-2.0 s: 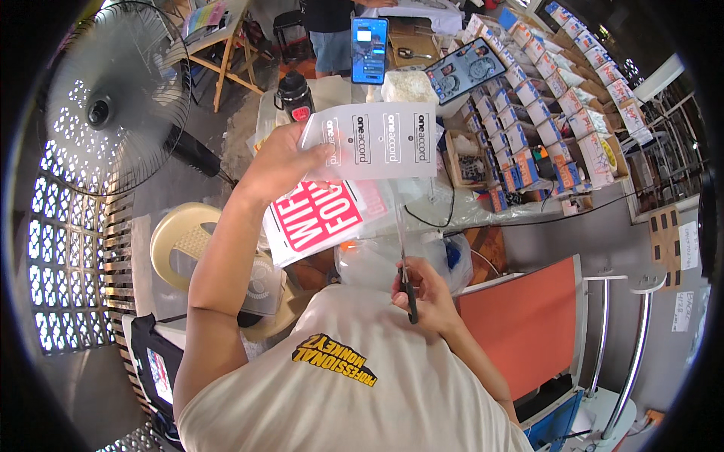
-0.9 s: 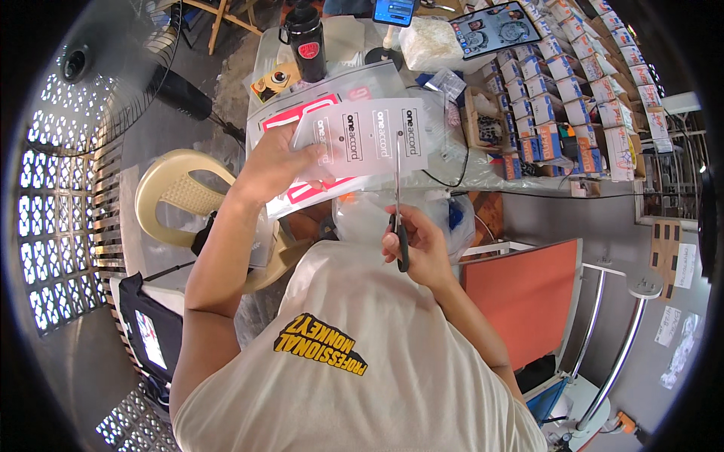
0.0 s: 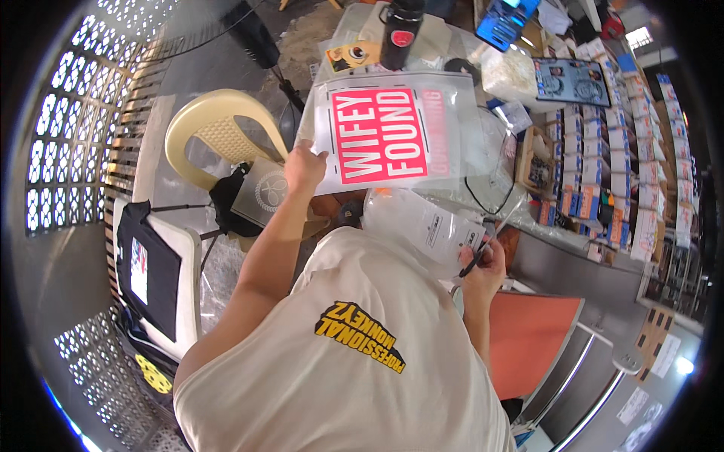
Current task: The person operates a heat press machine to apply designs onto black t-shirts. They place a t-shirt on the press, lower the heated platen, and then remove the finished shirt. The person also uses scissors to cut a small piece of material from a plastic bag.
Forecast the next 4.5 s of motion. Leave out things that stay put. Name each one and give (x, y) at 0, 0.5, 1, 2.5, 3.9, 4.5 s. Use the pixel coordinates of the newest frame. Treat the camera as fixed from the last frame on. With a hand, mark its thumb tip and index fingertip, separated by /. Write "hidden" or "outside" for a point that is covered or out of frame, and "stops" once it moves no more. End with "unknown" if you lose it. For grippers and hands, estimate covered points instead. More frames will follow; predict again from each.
black-handled scissors: (484, 245) (478, 249) (472, 253) (460, 242) (499, 185) (555, 219)
translucent oneaccord logo transfer strip: (436, 229) (447, 233) (441, 232) (431, 228) (449, 189) (483, 183)
pink WIFEY FOUND transfer sheets: (380, 134) (394, 112) (395, 111) (397, 118) (391, 130) (391, 130)
left hand: (324, 150)/(310, 144) (392, 167)/(392, 161) (389, 157)/(380, 140) (387, 153)/(383, 143) (429, 157)/(432, 130) (453, 144)/(457, 143)
right hand: (465, 247)/(481, 234) (467, 248)/(482, 236) (458, 252)/(474, 237) (446, 243)/(461, 229) (469, 200)/(486, 177) (529, 214)/(547, 206)

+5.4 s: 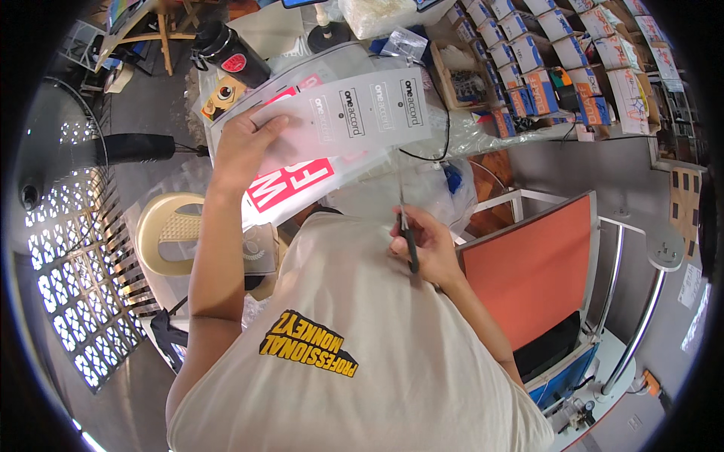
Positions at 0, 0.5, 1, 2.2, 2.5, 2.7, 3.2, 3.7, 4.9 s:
black-handled scissors: (404, 218) (391, 186) (388, 177) (384, 177) (378, 178) (378, 177) (377, 176) (364, 154) (369, 172)
translucent oneaccord logo transfer strip: (345, 115) (330, 116) (326, 119) (311, 94) (317, 100) (319, 102) (319, 107) (308, 121) (315, 92)
left hand: (288, 119)/(292, 116) (270, 120)/(276, 114) (271, 124)/(278, 122) (277, 100)/(281, 95) (277, 103)/(282, 99) (279, 106)/(284, 103) (280, 114)/(286, 109) (283, 122)/(290, 123) (291, 93)/(297, 90)
right hand: (391, 240)/(397, 209) (376, 207)/(381, 182) (372, 196)/(379, 175) (371, 205)/(375, 185) (366, 209)/(371, 183) (365, 204)/(370, 179) (362, 201)/(369, 182) (349, 170)/(355, 156) (354, 194)/(357, 173)

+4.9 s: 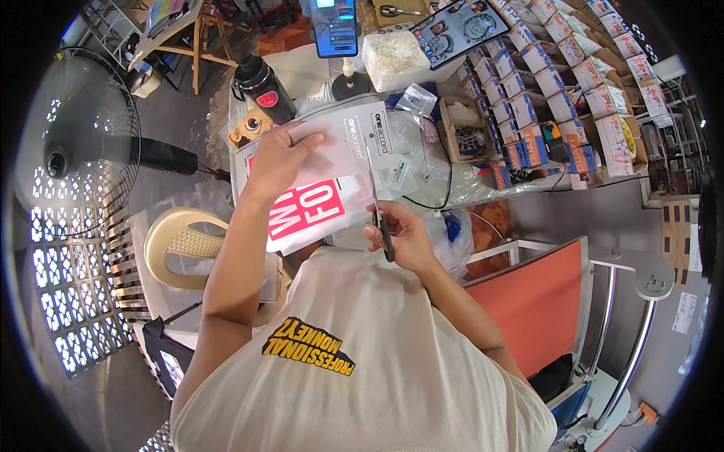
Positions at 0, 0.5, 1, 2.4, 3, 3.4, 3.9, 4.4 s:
black-handled scissors: (378, 212) (374, 209) (370, 197) (469, 168) (451, 191) (454, 186) (460, 182) (442, 192)
translucent oneaccord logo transfer strip: (339, 138) (336, 140) (334, 157) (395, 74) (466, 39) (471, 51) (476, 58) (471, 96)
left hand: (320, 136)/(324, 134) (315, 141)/(320, 138) (326, 153)/(331, 149) (361, 97)/(365, 94) (436, 81)/(450, 69) (438, 95)/(452, 88) (439, 91)/(442, 88) (440, 86)/(436, 94)
right hand: (364, 231)/(367, 212) (359, 229)/(365, 213) (356, 209)/(363, 199) (433, 188)/(455, 166) (411, 221)/(430, 173) (409, 217)/(432, 173) (418, 215)/(437, 175) (405, 224)/(423, 190)

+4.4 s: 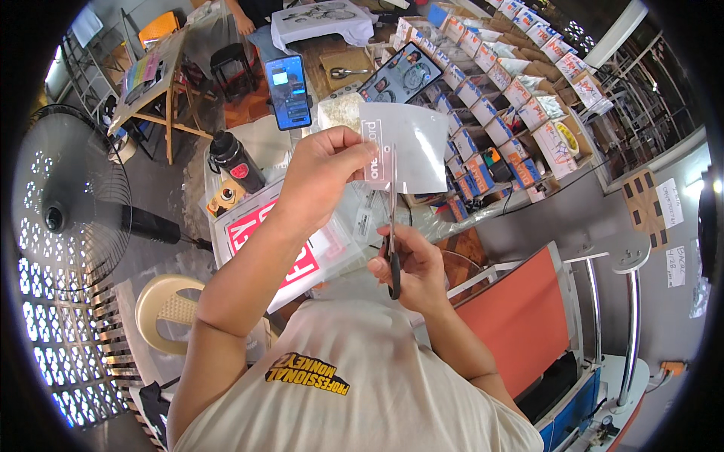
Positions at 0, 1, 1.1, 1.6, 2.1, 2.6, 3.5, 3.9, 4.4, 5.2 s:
black-handled scissors: (393, 232) (387, 292) (381, 293) (377, 286) (380, 290) (436, 299) (421, 285) (424, 260) (424, 290) (411, 289)
translucent oneaccord logo transfer strip: (398, 149) (389, 256) (380, 262) (350, 250) (354, 248) (397, 253) hidden hidden hidden hidden
small white oneaccord logo label: hidden hidden hidden hidden hidden hidden (329, 243) (360, 233) (400, 243) (406, 233)
left hand: (372, 147)/(371, 153) (383, 254)/(380, 261) (376, 257)/(375, 263) (358, 234)/(357, 238) (362, 237)/(360, 241) (396, 248)/(392, 246) (338, 222)/(331, 216) (366, 231)/(366, 225) (392, 238)/(392, 236) (408, 224)/(403, 225)
right hand: (365, 263)/(377, 233) (371, 298)/(377, 294) (367, 299)/(372, 297) (365, 299)/(369, 291) (367, 304)/(371, 295) (419, 307)/(423, 302) (406, 295)/(414, 286) (403, 267)/(413, 258) (406, 293)/(411, 280) (392, 301)/(400, 287)

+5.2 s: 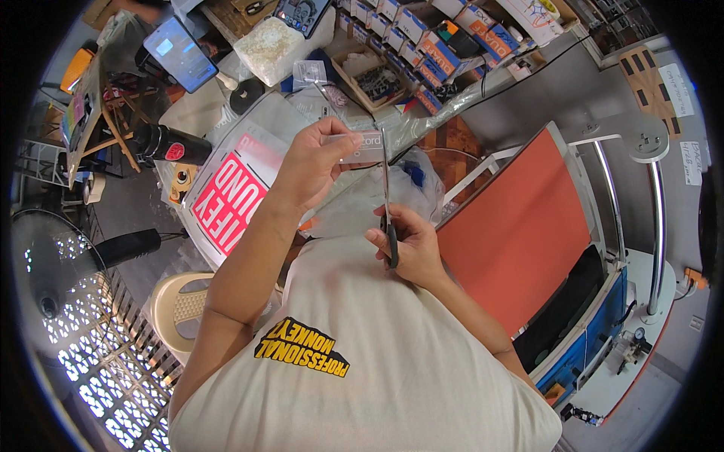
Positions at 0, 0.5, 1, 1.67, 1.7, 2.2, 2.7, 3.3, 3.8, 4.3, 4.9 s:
black-handled scissors: (387, 212) (440, 161) (448, 158) (390, 207) (391, 206) (388, 204) (413, 179) (380, 198) (380, 198) (382, 210) (517, 250)
small white oneaccord logo label: (356, 148) (389, 163) (384, 165) (356, 140) (356, 141) (359, 139) (374, 176) (364, 115) (364, 117) (370, 167) (378, 125)
left hand: (354, 137)/(349, 140) (377, 160)/(383, 156) (382, 177)/(384, 169) (363, 132)/(363, 134) (364, 135)/(364, 137) (368, 135)/(369, 135) (374, 189)/(378, 172) (351, 119)/(353, 122) (352, 122)/(352, 126) (367, 167)/(365, 174) (381, 126)/(376, 125)
right hand: (366, 235)/(375, 213) (402, 172)/(420, 153) (406, 172)/(424, 152) (369, 236)/(375, 205) (369, 235)/(375, 205) (365, 230)/(374, 205) (381, 200)/(398, 168) (357, 230)/(368, 197) (357, 226)/(369, 201) (362, 226)/(370, 215) (496, 260)/(510, 250)

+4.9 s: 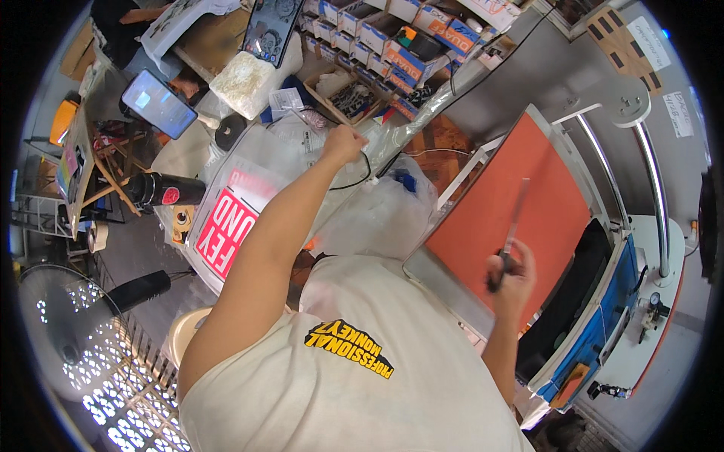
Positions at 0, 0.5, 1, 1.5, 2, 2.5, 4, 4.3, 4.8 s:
black-handled scissors: (509, 243) (667, 361) (657, 342) (662, 363) hidden hidden hidden hidden hidden
left hand: (363, 142)/(358, 142) (336, 174)/(336, 159) (327, 181)/(331, 167) (321, 263)/(321, 261) (299, 307)/(298, 300) (161, 325)/(152, 308) (289, 446)/outside (291, 443)/(289, 451) unknown
right hand: (493, 255)/(505, 242) (664, 362)/(668, 358) (652, 353)/(654, 351) (630, 281)/(635, 271) (537, 335)/(543, 330) unknown

